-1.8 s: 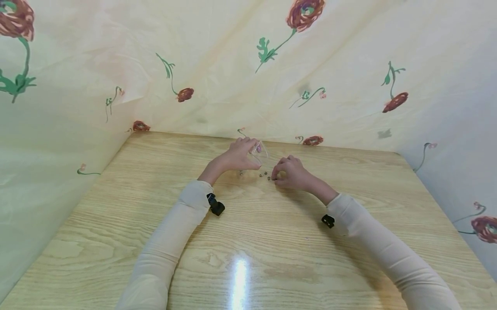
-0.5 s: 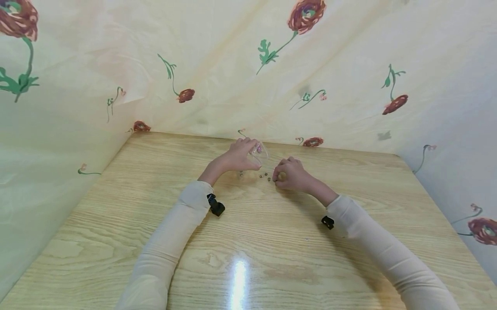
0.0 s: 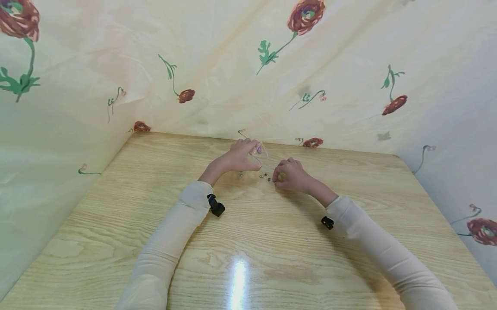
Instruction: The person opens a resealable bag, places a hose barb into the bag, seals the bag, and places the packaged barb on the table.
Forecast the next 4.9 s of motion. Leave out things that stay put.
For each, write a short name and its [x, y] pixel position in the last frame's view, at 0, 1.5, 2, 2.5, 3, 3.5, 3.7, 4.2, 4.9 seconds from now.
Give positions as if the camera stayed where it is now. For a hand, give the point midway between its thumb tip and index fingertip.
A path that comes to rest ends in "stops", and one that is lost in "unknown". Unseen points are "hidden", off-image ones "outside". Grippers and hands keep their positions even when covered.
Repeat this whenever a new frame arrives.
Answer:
small metal hose barb: [274, 182] [274, 173] [274, 171] [273, 167] [271, 161] [272, 152] [272, 149] [273, 147] [268, 147]
right hand: [284, 183] [283, 174] [283, 171] [281, 167] [279, 161] [280, 153] [281, 150] [281, 148] [277, 149]

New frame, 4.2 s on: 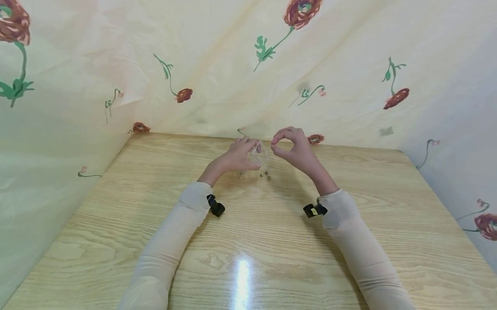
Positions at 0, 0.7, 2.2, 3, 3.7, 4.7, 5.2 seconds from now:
small metal hose barb: [272, 145] [267, 145] [259, 150] [258, 150] hidden hidden hidden
right hand: [280, 146] [276, 147] [268, 150] [269, 150] [280, 146] [280, 169] [278, 176]

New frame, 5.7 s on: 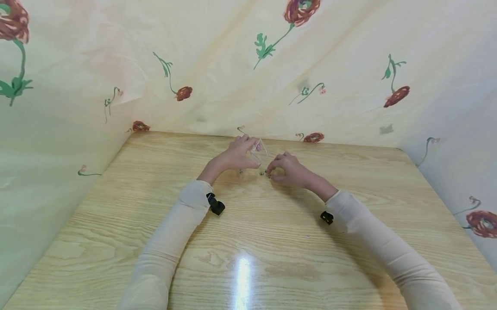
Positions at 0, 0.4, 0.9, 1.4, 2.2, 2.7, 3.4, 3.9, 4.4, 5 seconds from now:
small metal hose barb: [269, 177] [269, 177] [269, 177] [269, 178] [270, 179] [271, 179] [272, 178] [272, 177] [272, 171] [273, 161]
right hand: [277, 176] [278, 177] [277, 178] [279, 181] [280, 181] [281, 181] [281, 180] [282, 177] [282, 172] [283, 162]

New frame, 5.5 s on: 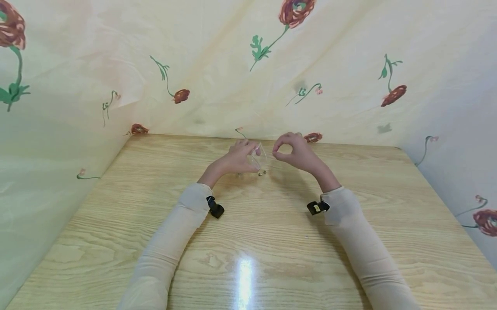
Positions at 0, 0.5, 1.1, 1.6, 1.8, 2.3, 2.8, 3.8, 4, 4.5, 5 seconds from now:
small metal hose barb: [273, 153] [272, 150] [268, 150] [265, 152] [263, 153] [259, 153] [258, 153] [258, 154] [258, 154] hidden hidden
right hand: [282, 154] [281, 151] [277, 151] [274, 153] [273, 154] [269, 156] [269, 156] [268, 156] [268, 156] [270, 154] [275, 152]

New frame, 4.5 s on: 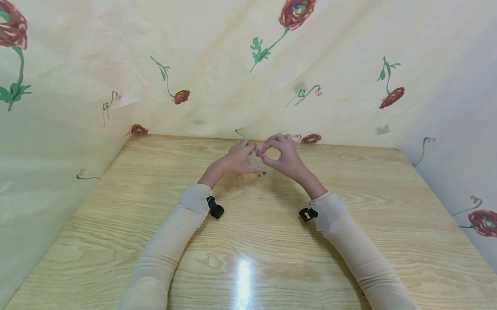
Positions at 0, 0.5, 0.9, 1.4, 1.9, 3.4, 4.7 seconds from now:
right hand: [270, 155] [274, 153] [278, 153] [280, 157] [279, 161] [273, 174] [273, 176]

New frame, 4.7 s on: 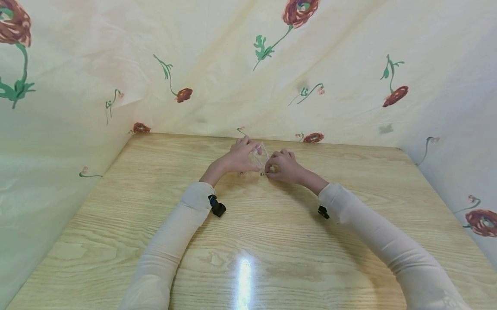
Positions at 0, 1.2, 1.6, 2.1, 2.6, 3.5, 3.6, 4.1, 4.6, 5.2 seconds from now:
small metal hose barb: [266, 173] [270, 169] [271, 165] [271, 161] [272, 155] [269, 147] [268, 147] [265, 149] [263, 149] hidden
right hand: [275, 174] [280, 170] [280, 165] [280, 161] [280, 155] [279, 148] stops

